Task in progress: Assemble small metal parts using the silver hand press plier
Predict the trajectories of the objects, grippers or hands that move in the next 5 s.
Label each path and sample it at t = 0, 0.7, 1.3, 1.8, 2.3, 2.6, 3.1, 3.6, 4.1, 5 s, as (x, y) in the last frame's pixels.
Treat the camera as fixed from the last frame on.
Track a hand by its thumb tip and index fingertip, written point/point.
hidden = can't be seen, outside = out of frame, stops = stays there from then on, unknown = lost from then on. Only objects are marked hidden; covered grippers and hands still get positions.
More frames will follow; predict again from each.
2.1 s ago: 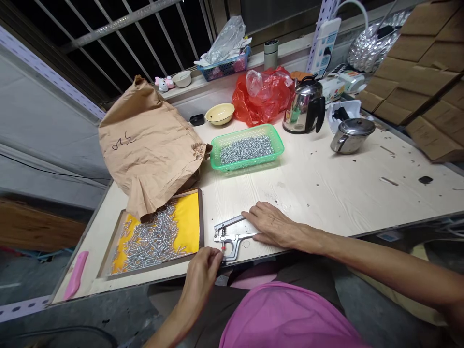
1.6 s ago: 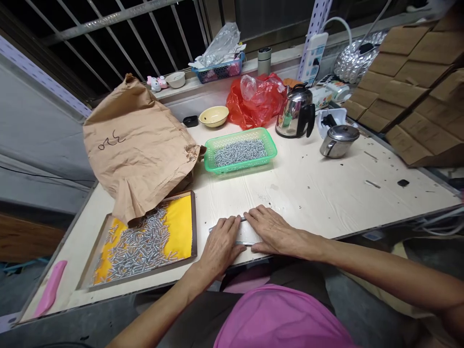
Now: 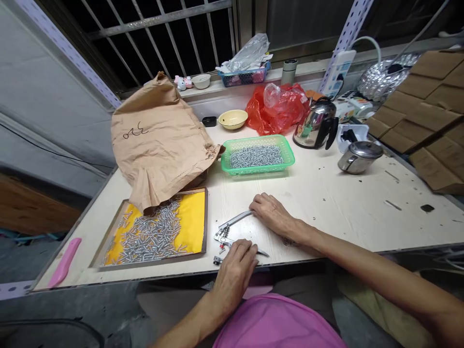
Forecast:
silver hand press plier: (231, 240) (232, 246) (232, 246) (232, 246) (234, 245) (242, 232) (244, 231) (245, 233) (244, 233) (255, 224)
small silver metal pin: (220, 254) (230, 192) (239, 143) hidden hidden hidden hidden hidden hidden hidden
small silver metal pin: hidden hidden hidden hidden hidden (230, 241) (232, 246) (234, 250) (235, 252) hidden
right hand: (253, 211)/(253, 212) (218, 254)/(218, 254) (236, 150)/(238, 140) (259, 233)/(251, 232) (255, 250)/(251, 251) (262, 228)/(261, 232) (265, 229)/(263, 233) (262, 240)/(243, 205) (261, 236)/(253, 215) (261, 234)/(262, 220)

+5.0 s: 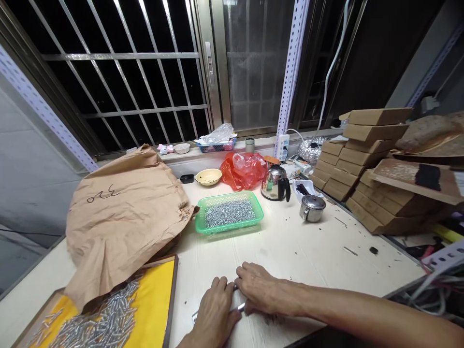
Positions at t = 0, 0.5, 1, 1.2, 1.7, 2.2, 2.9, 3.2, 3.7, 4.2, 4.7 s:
silver hand press plier: (236, 302) (239, 302) (219, 330) (218, 301) (218, 301) (221, 329) (226, 326) (227, 327) (227, 326) (227, 326) (238, 319)
small silver metal pin: hidden hidden hidden hidden hidden hidden (209, 345) outside outside outside hidden
left hand: (232, 313)/(237, 293) (236, 312)/(238, 293) outside/(265, 325) outside (131, 320)/(138, 322) (121, 320)/(131, 324) (213, 344)/outside (219, 342)/outside (224, 347)/outside (221, 347)/outside (238, 333)/(240, 298)
right hand: (244, 315)/(244, 293) (248, 318)/(245, 289) (228, 286)/(228, 288) outside (204, 268)/(206, 274) (237, 324)/(238, 327) (259, 324)/(259, 335) (262, 322)/(260, 336) (252, 337)/(247, 302) (249, 333)/(240, 291) (250, 336)/(243, 299)

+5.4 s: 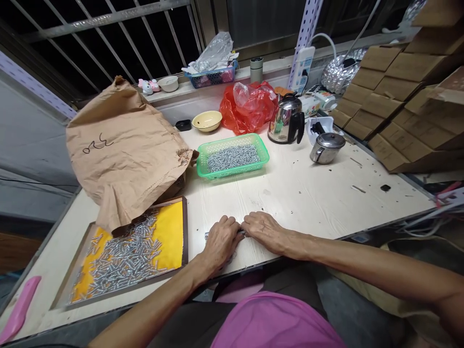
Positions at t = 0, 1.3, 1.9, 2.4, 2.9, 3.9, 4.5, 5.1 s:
silver hand press plier: (241, 233) (214, 263) (215, 252) (221, 253) (224, 249) stops
small silver metal pin: hidden hidden hidden hidden (207, 252) (213, 261) stops
left hand: (244, 234)/(238, 234) (150, 254)/(154, 253) (142, 254)/(157, 251) (148, 250)/(150, 253) (205, 259)/(206, 263) (216, 263)/(209, 258) (218, 264)/(210, 261) (219, 264)/(211, 264)
right hand: (244, 231)/(247, 234) (194, 234)/(197, 240) (219, 241)/(220, 245) (236, 240)/(235, 243) (244, 252)/(243, 250) (246, 260)/(232, 223) (242, 254)/(228, 225) (241, 251)/(235, 231)

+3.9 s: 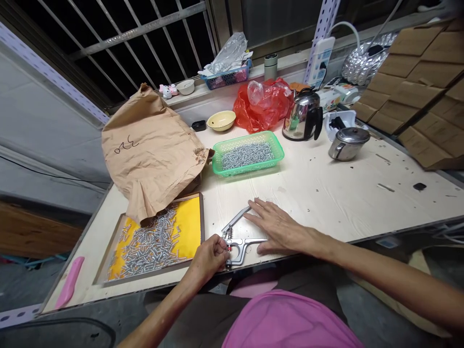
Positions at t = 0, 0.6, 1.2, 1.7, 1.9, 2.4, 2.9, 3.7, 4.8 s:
silver hand press plier: (241, 241) (242, 241) (243, 240) (244, 239) (243, 237) (255, 233) (258, 227) (236, 238) (216, 256)
left hand: (232, 254)/(225, 250) (233, 255)/(226, 252) (234, 255)/(227, 255) (234, 254)/(226, 255) (229, 250)/(224, 255) (251, 243)/(251, 215) (257, 231)/(257, 231) (267, 252)/(269, 237) (173, 236)/(176, 240)
right hand: (261, 254)/(247, 217) (257, 248)/(243, 219) (256, 244)/(250, 225) (256, 244)/(252, 227) (254, 239)/(251, 228) (267, 249)/(258, 218) (262, 234)/(264, 229) (260, 207)/(261, 207) (224, 174)/(220, 173)

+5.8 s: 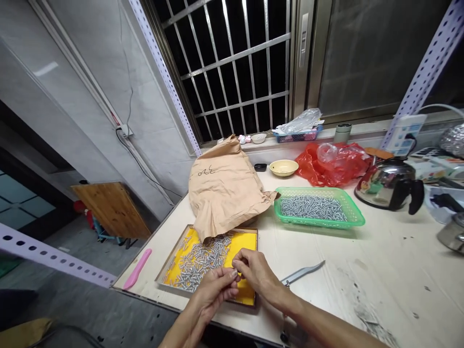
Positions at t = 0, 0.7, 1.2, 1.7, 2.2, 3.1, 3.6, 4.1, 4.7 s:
silver hand press plier: (292, 295) (310, 302) (312, 303) (314, 304) (298, 295) (307, 304) (308, 304) (304, 302) (319, 300)
small silver metal pin: (238, 272) (275, 303) (289, 312) (291, 318) (290, 318) (290, 317) (290, 317) (290, 316) hidden
left hand: (240, 272)/(236, 275) (283, 300)/(273, 301) (298, 312)/(284, 315) (303, 322)/(287, 320) (303, 320)/(286, 317) (302, 321)/(286, 327) (303, 320)/(285, 324) (305, 319)/(285, 327) (317, 311)/(322, 281)
right hand: (236, 262)/(234, 268) (318, 299)/(309, 288) (344, 321)/(335, 318) (333, 317)/(324, 309) (301, 317)/(285, 308) (320, 313)/(305, 300) (321, 327)/(310, 274) (327, 317)/(310, 270) (343, 330)/(326, 282)

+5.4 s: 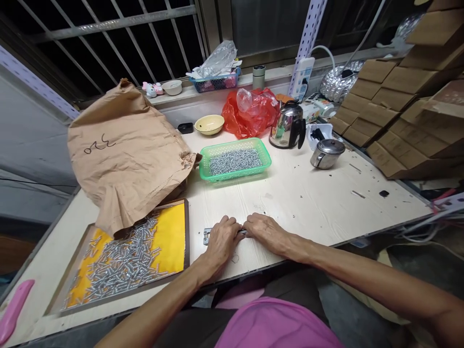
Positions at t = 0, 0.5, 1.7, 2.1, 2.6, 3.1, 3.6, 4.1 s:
silver hand press plier: (241, 233) (225, 244) (228, 248) (227, 247) (226, 247) (225, 246) (224, 246) (227, 242)
small silver metal pin: hidden hidden hidden (206, 254) (214, 259) (213, 261) (213, 261) hidden
left hand: (243, 234)/(241, 234) (256, 261)/(258, 244) (153, 257)/(156, 260) (203, 254)/(202, 261) (216, 255)/(213, 264) (219, 255)/(212, 266) (219, 254)/(211, 268) (229, 255)/(228, 241)
right hand: (244, 232)/(247, 233) (245, 214)/(247, 215) (220, 172)/(216, 164) (243, 253)/(241, 249) (254, 249)/(252, 254) (246, 253)/(239, 220) (245, 248)/(233, 219) (244, 246)/(237, 231)

